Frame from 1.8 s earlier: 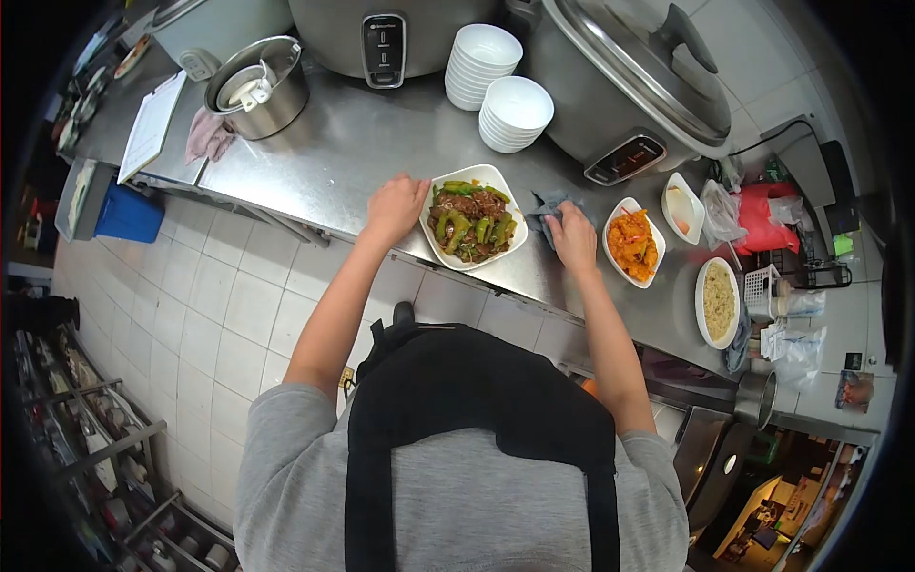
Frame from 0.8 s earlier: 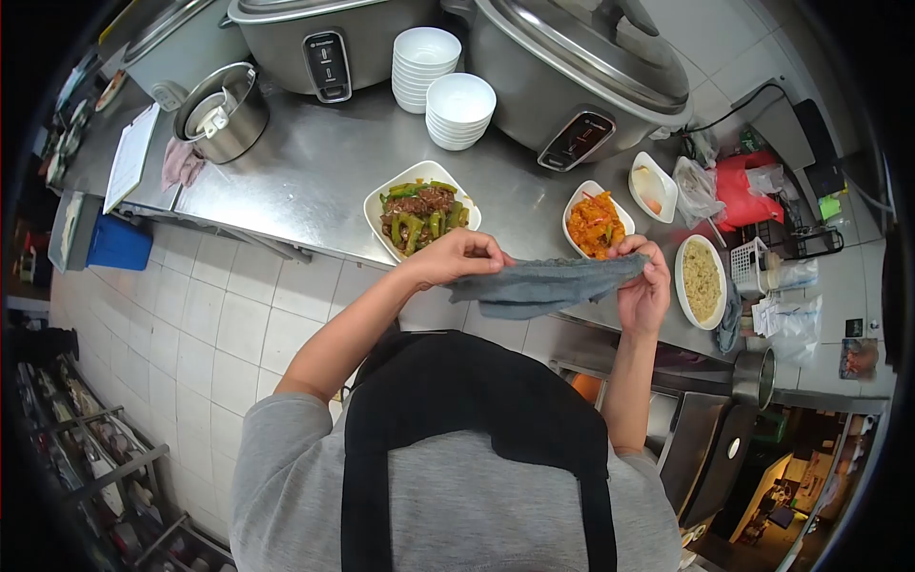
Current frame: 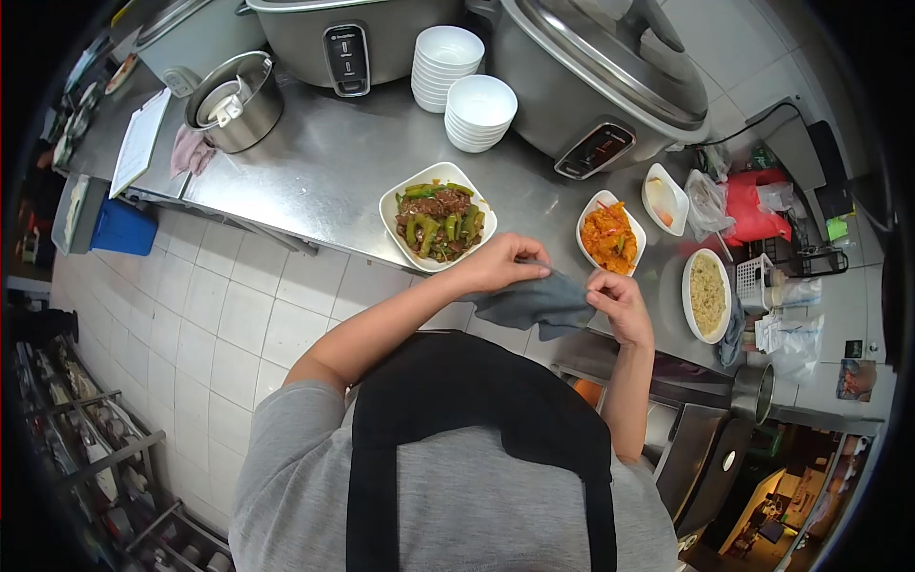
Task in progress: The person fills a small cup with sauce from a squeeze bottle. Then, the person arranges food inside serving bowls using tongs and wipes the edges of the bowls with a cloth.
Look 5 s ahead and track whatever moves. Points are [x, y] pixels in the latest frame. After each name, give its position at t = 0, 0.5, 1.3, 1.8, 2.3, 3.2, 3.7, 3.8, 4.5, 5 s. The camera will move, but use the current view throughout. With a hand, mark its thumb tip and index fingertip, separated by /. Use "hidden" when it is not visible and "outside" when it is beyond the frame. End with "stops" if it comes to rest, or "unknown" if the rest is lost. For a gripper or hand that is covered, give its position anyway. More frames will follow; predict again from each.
blue-gray cloth: [538, 303] [528, 259] [529, 259] [525, 242] [516, 244] [518, 237] [515, 226] [514, 223] [509, 233] [519, 219]
left hand: [547, 273]/[547, 268] [447, 156]/[451, 151] [433, 167]/[445, 161] [406, 164]/[403, 162] [404, 166]/[407, 162] [409, 163]/[412, 159] [370, 198]/[372, 206] [374, 199]/[374, 204] [402, 166]/[404, 163] [401, 167]/[402, 164]
right hand: [585, 290]/[586, 292] [503, 196]/[481, 185] [520, 208]/[502, 199] [529, 240]/[537, 225] [482, 185]/[474, 184] [528, 196]/[530, 201] [527, 223]/[530, 198] [526, 192]/[529, 169] [480, 181]/[465, 185] [546, 189]/[536, 184]

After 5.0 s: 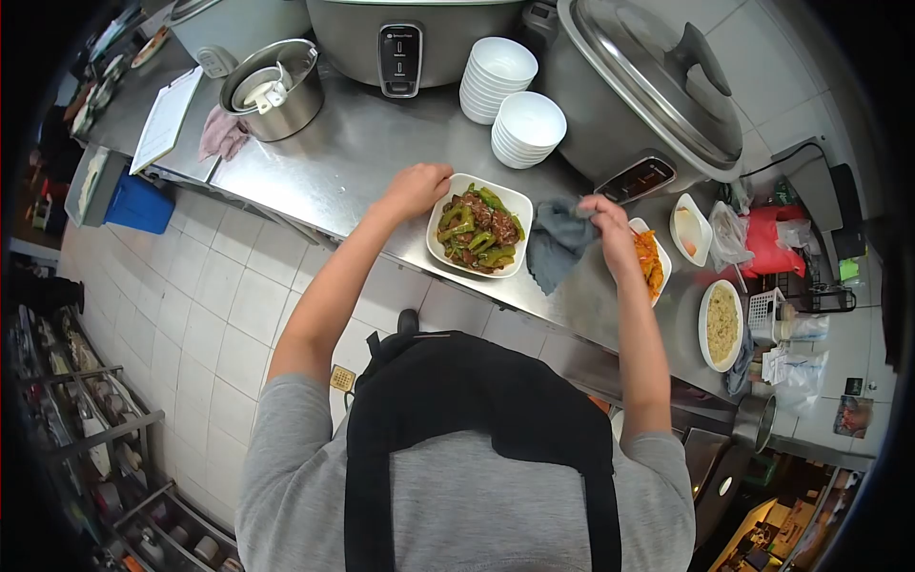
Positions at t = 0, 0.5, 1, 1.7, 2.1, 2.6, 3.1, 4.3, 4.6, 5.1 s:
white square bowl of beef and green peppers: [480, 226] [482, 228] [488, 235] [501, 227] [501, 227] [501, 227] [501, 227] [490, 221] stops
blue-gray cloth: [559, 240] [553, 221] [545, 261] [593, 317] [586, 334] [594, 341] [580, 297] [566, 287] [559, 284] [557, 288]
left hand: [448, 177]/[448, 173] [440, 185]/[440, 184] [435, 226]/[439, 252] [583, 309]/[550, 315] [574, 323]/[563, 317] [586, 328]/[576, 328] [475, 156]/[471, 152] [445, 188]/[451, 182] [449, 181]/[461, 174] [449, 178]/[462, 173]
right hand: [588, 214]/[578, 208] [561, 219]/[567, 216] [542, 261]/[547, 253] [624, 307]/[624, 313] [596, 331]/[594, 308] [625, 332]/[626, 332] [588, 217]/[594, 211] [570, 307]/[569, 285] [567, 220]/[556, 207] [547, 223]/[535, 214]

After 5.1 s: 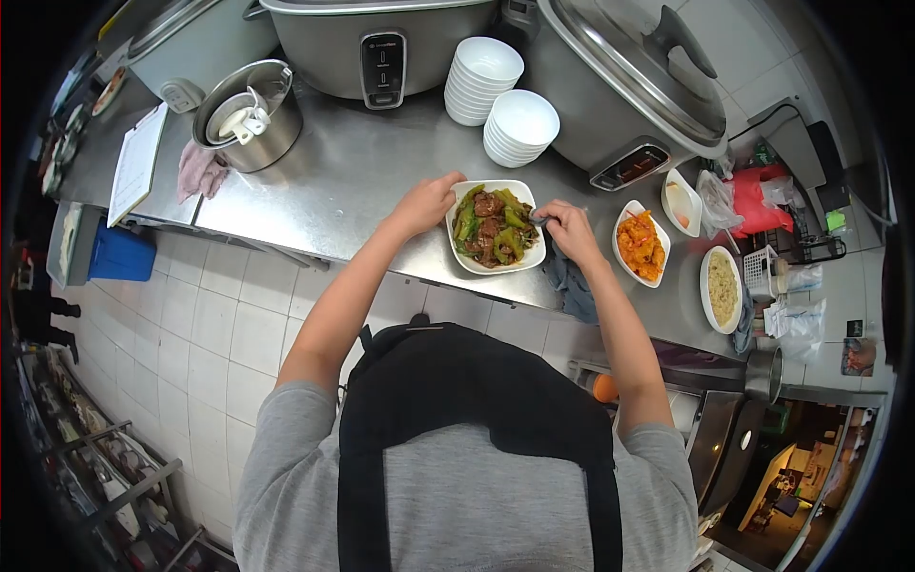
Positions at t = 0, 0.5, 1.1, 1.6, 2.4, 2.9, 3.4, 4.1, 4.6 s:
blue-gray cloth: [570, 282] [581, 275] [559, 244] [565, 241] [549, 240] [561, 241] [561, 239] [559, 239] [557, 249]
left hand: [451, 187]/[462, 180] [442, 198]/[451, 188] [439, 197]/[448, 186] [437, 202]/[443, 189] [433, 208]/[450, 192] [433, 216]/[443, 199] [433, 216]/[443, 201] [441, 229]/[445, 214] [453, 179]/[456, 170]
right hand: [553, 220]/[539, 212] [604, 256]/[599, 239] [559, 216]/[554, 206] [570, 220]/[559, 212] [543, 224]/[532, 214] [579, 236]/[579, 234] [573, 223]/[573, 208] [563, 218]/[554, 206] [564, 216]/[550, 207]

